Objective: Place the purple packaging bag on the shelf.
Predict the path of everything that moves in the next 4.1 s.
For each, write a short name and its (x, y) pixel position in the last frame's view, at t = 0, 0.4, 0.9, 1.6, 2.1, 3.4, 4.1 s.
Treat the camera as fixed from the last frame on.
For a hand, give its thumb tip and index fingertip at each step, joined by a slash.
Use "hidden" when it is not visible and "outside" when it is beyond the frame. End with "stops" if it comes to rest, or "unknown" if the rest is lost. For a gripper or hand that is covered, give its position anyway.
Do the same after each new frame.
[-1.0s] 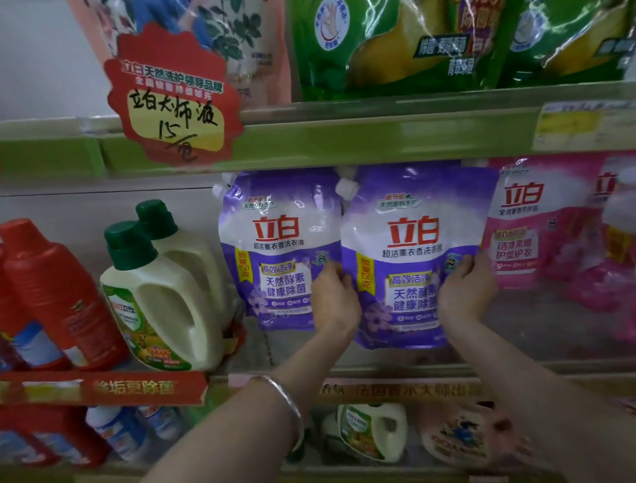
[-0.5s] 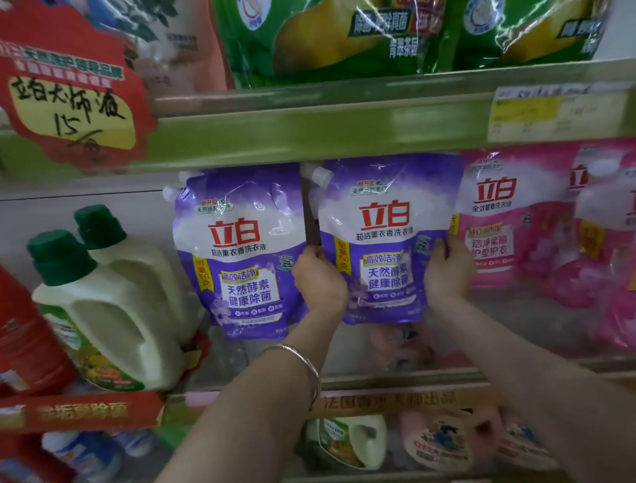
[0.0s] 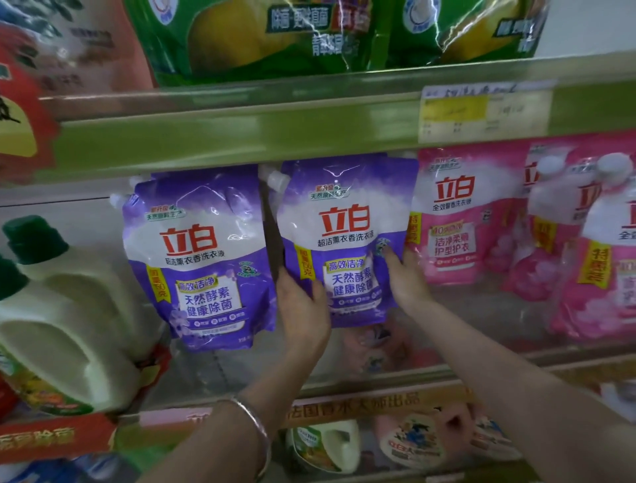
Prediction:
purple laundry detergent pouch: (346, 242) (345, 237) (342, 236) (335, 244) (335, 241) (324, 245) (324, 245)
pink laundry detergent pouch: (458, 212) (458, 212) (458, 212) (458, 212) (458, 212) (443, 207) (448, 208)
left hand: (317, 277)/(287, 255) (341, 276)/(293, 264) (328, 277)/(286, 264) (321, 285)/(276, 271) (339, 286)/(316, 267) (388, 238)/(388, 233) (450, 269)/(413, 242)
right hand: (382, 242)/(382, 239) (367, 258)/(359, 258) (361, 259)/(352, 262) (364, 268)/(361, 263) (400, 262)/(397, 263) (453, 249)/(468, 232) (472, 259)/(475, 233)

